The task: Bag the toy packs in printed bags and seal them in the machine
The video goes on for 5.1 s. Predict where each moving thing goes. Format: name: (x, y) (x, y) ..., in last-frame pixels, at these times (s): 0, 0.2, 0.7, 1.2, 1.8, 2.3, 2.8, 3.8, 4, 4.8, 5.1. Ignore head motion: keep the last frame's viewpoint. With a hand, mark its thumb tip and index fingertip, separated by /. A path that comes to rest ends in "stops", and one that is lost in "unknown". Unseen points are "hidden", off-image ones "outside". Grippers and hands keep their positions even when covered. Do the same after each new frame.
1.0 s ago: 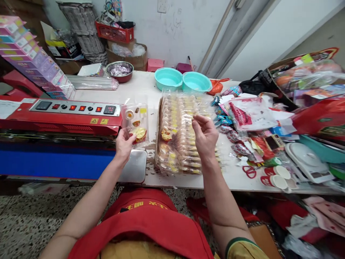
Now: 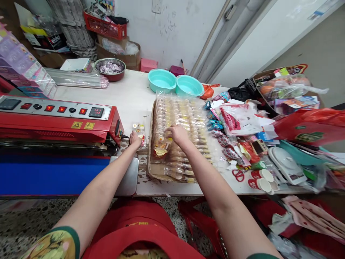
clear bag with toy fries pack: (162, 145) (161, 145) (167, 141) (170, 140) (172, 142) (182, 144) (196, 137) (115, 185) (114, 185) (117, 182) (118, 184)
left hand: (141, 134)/(138, 130) (146, 135)/(146, 132) (156, 144)/(155, 136) (154, 139)/(151, 136) (158, 139)/(155, 136) (162, 118)/(162, 119) (159, 124)/(159, 120) (85, 194)/(85, 196) (71, 201)/(71, 203) (90, 200)/(75, 187) (117, 200)/(112, 176)
right hand: (167, 137)/(166, 132) (167, 137)/(166, 130) (177, 131)/(179, 134) (187, 127)/(188, 129) (187, 125)/(188, 128) (196, 133)/(195, 135) (229, 122)/(225, 125) (135, 172)/(140, 169) (136, 169)/(140, 167) (139, 170)/(141, 162) (140, 177)/(139, 164)

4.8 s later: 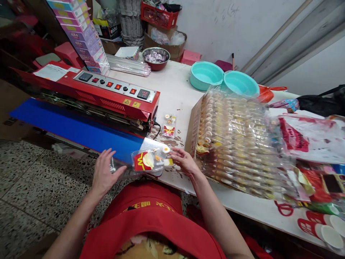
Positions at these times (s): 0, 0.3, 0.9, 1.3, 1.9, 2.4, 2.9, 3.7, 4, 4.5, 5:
small orange toy food piece: (157, 158) (156, 161) (152, 163) (153, 161) (154, 158) (155, 157) (156, 156) (148, 159) (155, 155) (157, 153) (163, 148)
left hand: (125, 167)/(116, 152) (144, 175)/(144, 154) (143, 175)/(144, 154) (154, 169)/(155, 150) (150, 170)/(150, 148) (146, 168)/(148, 149) (148, 167)/(150, 148) (138, 171)/(142, 152) (134, 171)/(135, 152) (145, 168)/(145, 148) (151, 161)/(151, 146)
right hand: (170, 156)/(171, 150) (170, 162)/(170, 151) (165, 162)/(165, 153) (154, 165)/(156, 155) (170, 149)/(168, 152) (171, 147)/(169, 150) (173, 144)/(171, 148) (163, 154)/(162, 151) (166, 148)/(168, 146) (163, 149)/(163, 144) (162, 149)/(163, 152)

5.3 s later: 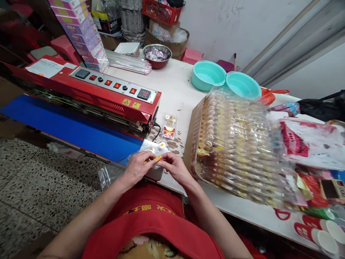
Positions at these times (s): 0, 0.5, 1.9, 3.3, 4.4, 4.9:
small orange toy food piece: (157, 158) (154, 169) hidden (49, 72) (49, 72) hidden
left hand: (157, 160)/(158, 160) (156, 170)/(154, 171) (143, 166)/(140, 156) (143, 166)/(143, 153) (143, 162)/(144, 151) (145, 163)/(143, 152)
right hand: (157, 160)/(159, 162) (155, 170)/(156, 175) (157, 152)/(166, 139) (172, 118)/(172, 113) (174, 119)/(174, 119) (175, 119)/(174, 120)

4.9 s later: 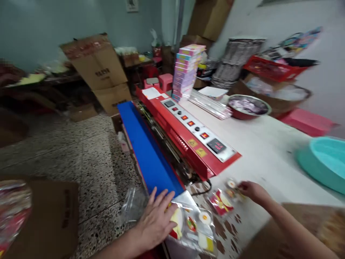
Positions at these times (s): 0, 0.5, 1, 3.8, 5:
left hand: (173, 221)/(178, 204) (175, 224)/(176, 204) (174, 217)/(179, 203) (170, 253)/(177, 213) (187, 218)/(191, 215)
right hand: (239, 190)/(236, 190) (238, 192)/(236, 192) (239, 191)/(238, 191) (280, 206)/(277, 205) (197, 222)/(210, 213)

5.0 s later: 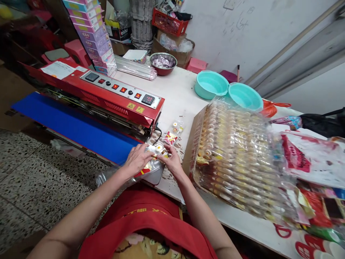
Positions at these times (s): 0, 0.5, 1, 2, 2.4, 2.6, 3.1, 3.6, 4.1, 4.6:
clear bag with toy fries pack: (148, 162) (144, 164) (144, 163) (150, 173) (147, 175) (142, 175) (130, 152) (88, 133) stops
left hand: (151, 157)/(154, 154) (150, 155)/(151, 153) (157, 150)/(157, 149) (151, 157)/(150, 146) (148, 147)/(147, 145) (148, 142)/(145, 143) (134, 135)/(128, 132) (134, 147)/(130, 139) (161, 169)/(161, 166) (194, 142)/(186, 127)
right hand: (157, 154)/(163, 145) (154, 151)/(161, 143) (155, 150)/(159, 143) (160, 148)/(163, 147) (155, 150)/(159, 150) (155, 148)/(159, 144) (152, 131)/(158, 132) (228, 180)/(232, 176) (223, 152)/(228, 155) (224, 144)/(221, 144)

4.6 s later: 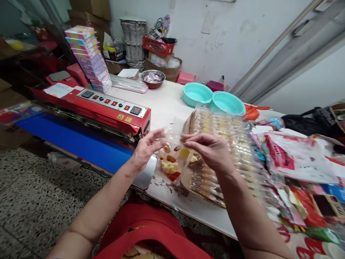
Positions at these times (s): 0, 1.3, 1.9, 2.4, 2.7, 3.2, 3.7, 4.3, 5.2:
clear bag with toy fries pack: (174, 157) (104, 141) (78, 126) (78, 126) (78, 126) hidden hidden hidden hidden
clear bag with toy fries pack: hidden (195, 152) (203, 144) (145, 159) (136, 166) (122, 158) (99, 144) (67, 126) (67, 126)
clear bag with toy fries pack: hidden hidden hidden hidden hidden hidden (199, 147) (194, 142) (125, 162)
left hand: (165, 143)/(162, 132) (110, 137)/(96, 130) (158, 148)/(156, 140) (151, 136)/(148, 138) (141, 142)/(141, 144) (132, 143)/(129, 143) unknown
right hand: (186, 142)/(187, 143) (191, 151)/(201, 143) (223, 137)/(224, 139) (157, 149)/(162, 144) (151, 148)/(154, 150) (140, 140)/(146, 139) (194, 146)/(202, 141) (206, 134)/(207, 134) (139, 139)/(145, 140)

